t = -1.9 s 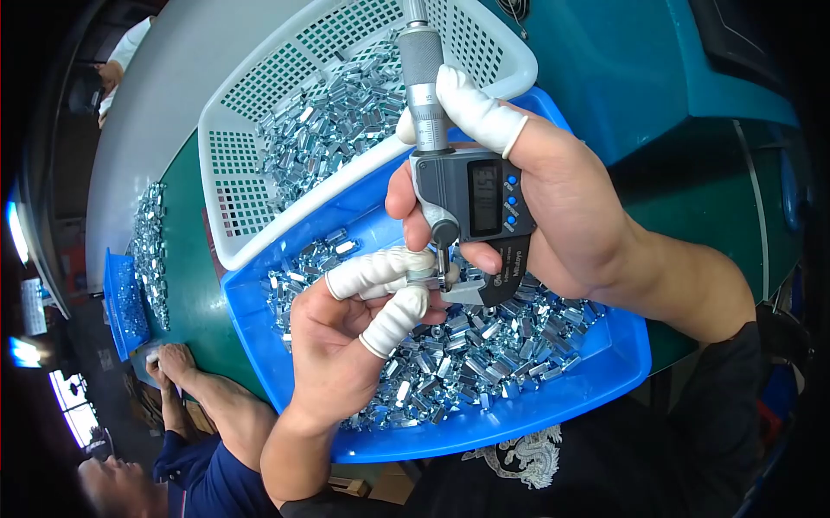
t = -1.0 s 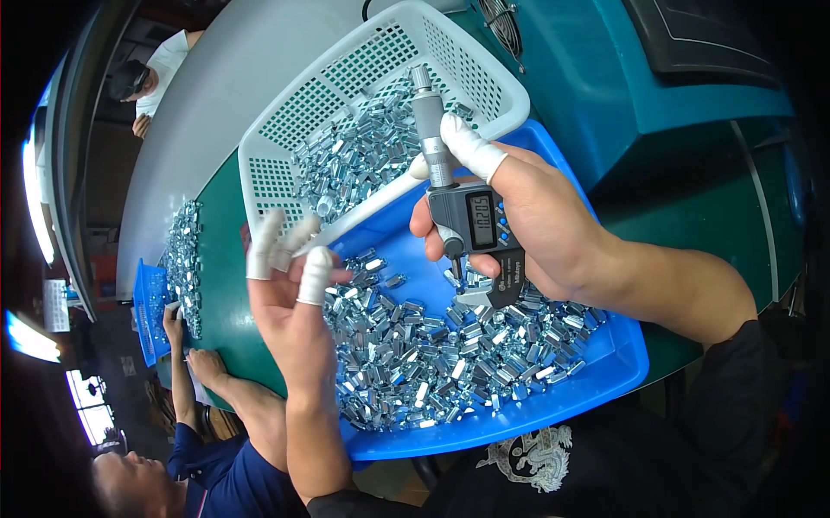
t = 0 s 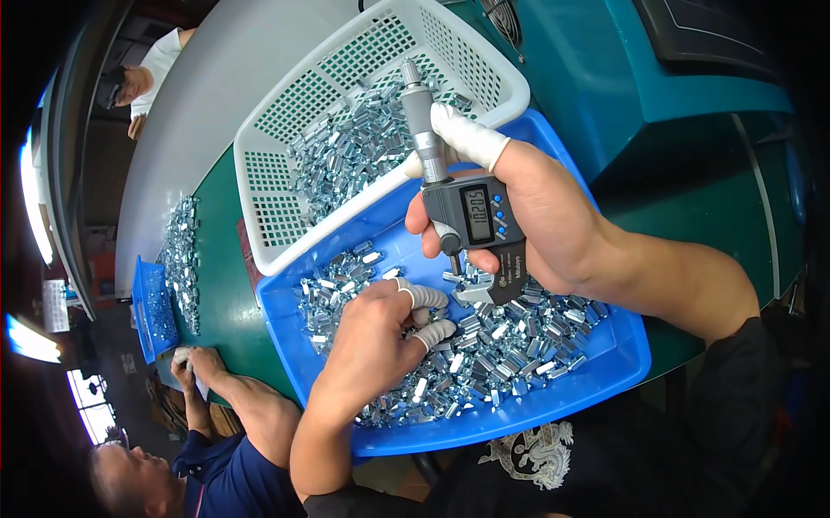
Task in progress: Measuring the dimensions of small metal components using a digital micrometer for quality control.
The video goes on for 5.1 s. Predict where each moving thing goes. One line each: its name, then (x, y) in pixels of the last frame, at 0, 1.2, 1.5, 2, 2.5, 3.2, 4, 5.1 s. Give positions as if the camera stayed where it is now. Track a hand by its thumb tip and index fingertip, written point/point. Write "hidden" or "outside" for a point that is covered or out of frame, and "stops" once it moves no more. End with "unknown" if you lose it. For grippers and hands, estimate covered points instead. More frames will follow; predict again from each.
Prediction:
digital micrometer: (453, 207) (453, 204) (452, 207) (452, 209) (452, 212) (452, 214) (457, 212) (472, 204)
left hand: (443, 331)/(427, 311) (433, 305)/(433, 268) (435, 307)/(435, 271) (437, 306)/(435, 271) (438, 310)/(433, 274) (439, 314)/(434, 276) (449, 303)/(442, 273) (457, 307)/(447, 282)
right hand: (448, 108)/(413, 175) (456, 115)/(409, 166) (446, 122)/(418, 177) (439, 124)/(415, 177) (453, 117)/(399, 162) (448, 118)/(408, 178) (444, 115)/(417, 174) (463, 101)/(428, 162)

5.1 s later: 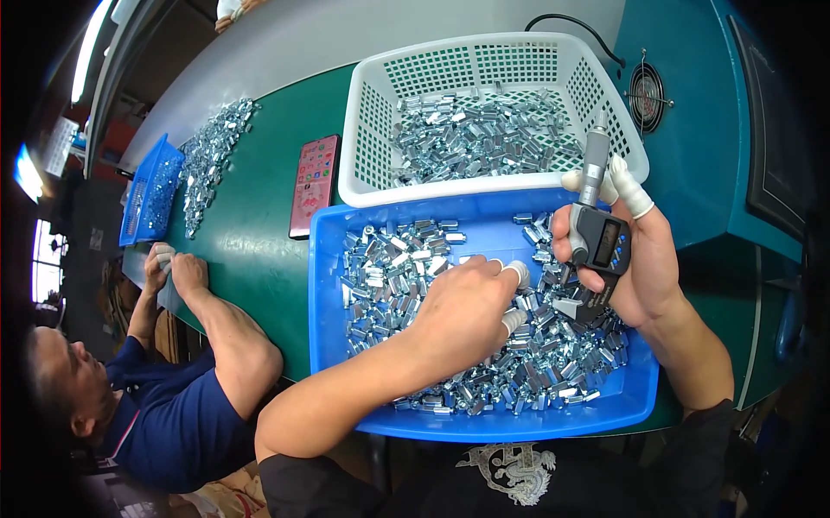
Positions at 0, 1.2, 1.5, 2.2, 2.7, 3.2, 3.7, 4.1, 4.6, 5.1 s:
silver hex standoff: hidden hidden hidden hidden hidden hidden hidden hidden (524, 305) (522, 278)
left hand: (511, 314)/(513, 288) (535, 304)/(536, 281) (520, 306)/(527, 276) (522, 295)/(526, 265) (524, 298)/(530, 268) (521, 297)/(528, 269) (522, 284)/(523, 259) (512, 273)/(501, 238) (520, 319)/(519, 297) (522, 295)/(527, 266)
right hand: (624, 158)/(575, 184) (629, 159)/(567, 182) (619, 160)/(561, 181) (622, 160)/(575, 188) (612, 161)/(579, 190) (616, 160)/(568, 193) (620, 166)/(558, 184) (624, 163)/(562, 178) (625, 163)/(564, 184) (622, 159)/(565, 177)

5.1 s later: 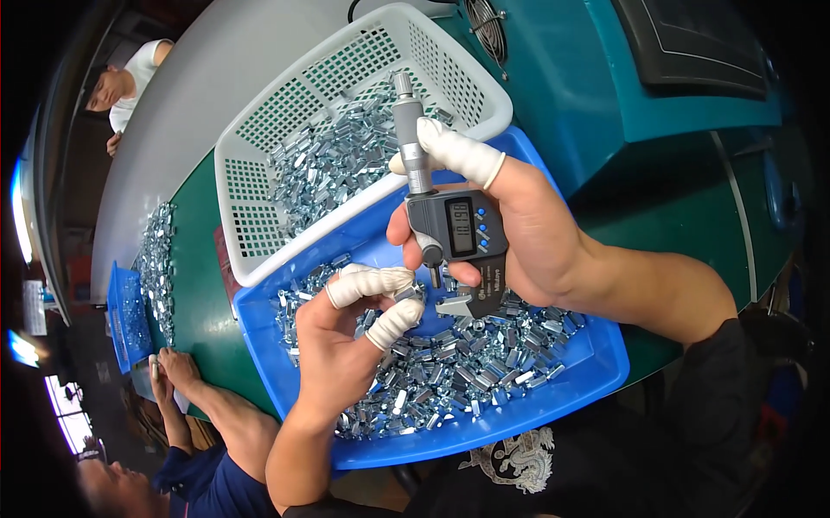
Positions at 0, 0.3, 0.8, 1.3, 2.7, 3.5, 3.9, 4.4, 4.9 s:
silver hex standoff: (406, 294) (411, 285) (415, 292) hidden (372, 289) hidden hidden hidden hidden
silver hex standoff: hidden hidden hidden hidden hidden hidden (400, 307) (410, 291) (414, 299)

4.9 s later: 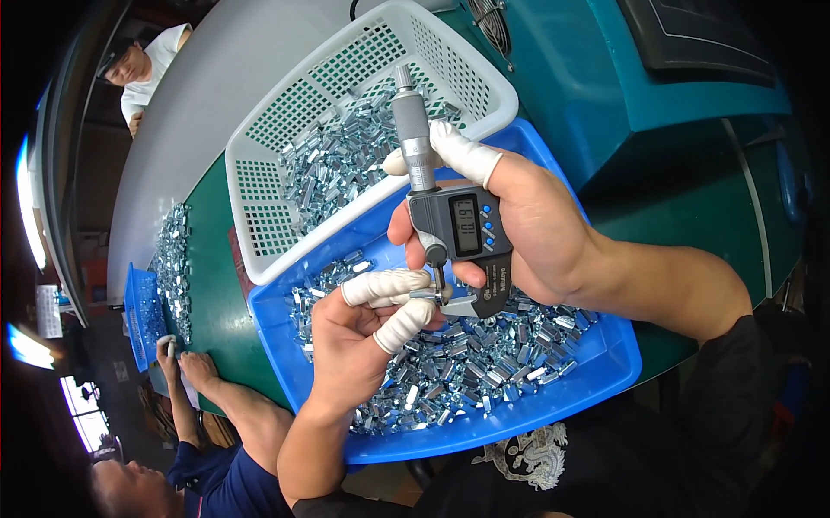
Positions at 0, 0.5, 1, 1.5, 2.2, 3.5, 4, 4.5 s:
silver hex standoff: hidden hidden hidden hidden hidden hidden (405, 277) (421, 286)
left hand: (421, 311)/(421, 279) (425, 312)/(422, 279) (428, 312)/(427, 281) (428, 313)/(424, 280) (429, 311)/(420, 278) (463, 330)/(451, 306) (411, 299)/(393, 265) (419, 300)/(417, 276)
right hand: (449, 126)/(391, 172) (430, 138)/(402, 183) (436, 134)/(390, 180) (450, 126)/(398, 171) (440, 128)/(401, 177) (440, 131)/(407, 185) (451, 110)/(399, 177) (454, 120)/(394, 167)

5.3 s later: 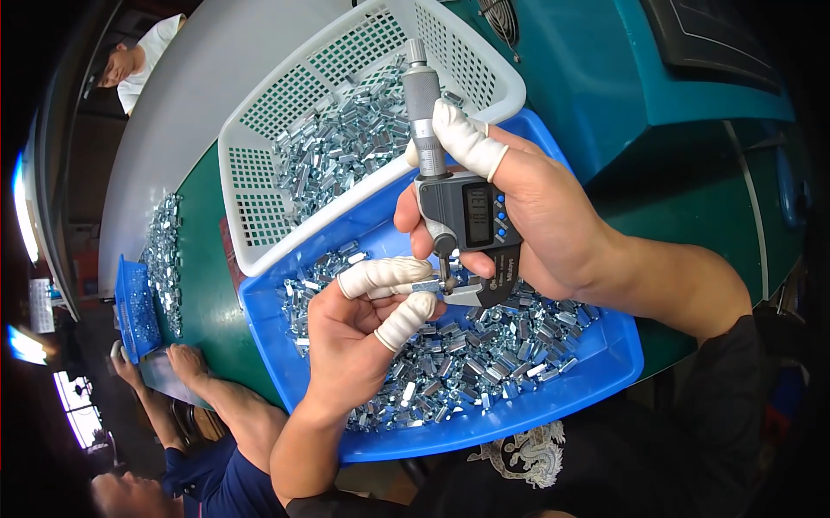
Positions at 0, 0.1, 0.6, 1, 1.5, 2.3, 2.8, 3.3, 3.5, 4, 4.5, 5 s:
silver hex standoff: (391, 261) (386, 259) (367, 248) hidden hidden hidden hidden hidden hidden hidden hidden hidden
silver hex standoff: hidden hidden hidden hidden (407, 269) (425, 287) (427, 287) (427, 288) (413, 273) hidden hidden hidden

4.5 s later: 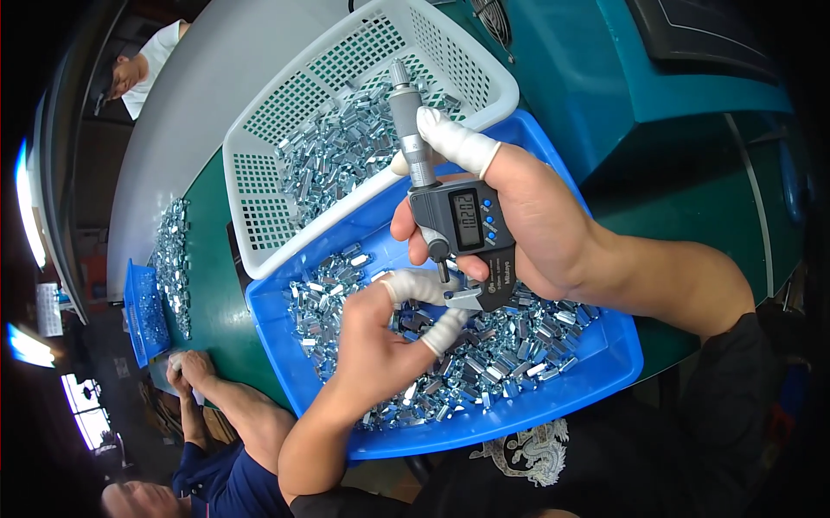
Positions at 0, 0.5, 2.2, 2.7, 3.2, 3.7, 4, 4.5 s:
digital micrometer: (441, 212) (443, 209) (455, 207) (479, 187) (483, 182) (477, 195) (454, 202) (449, 209)
silver hex standoff: hidden (422, 274) (440, 279) hidden hidden hidden hidden hidden
left hand: (455, 315)/(443, 300) (426, 300)/(420, 267) (433, 298)/(428, 267) (362, 247)/(330, 211) (440, 295)/(419, 275) (443, 286)/(426, 268) (430, 288)/(412, 257) (422, 289)/(423, 253)
right hand: (441, 111)/(403, 172) (443, 109)/(403, 170) (445, 112)/(415, 166) (465, 105)/(430, 145) (470, 103)/(430, 138) (471, 99)/(427, 152) (445, 106)/(412, 166) (447, 104)/(411, 169)

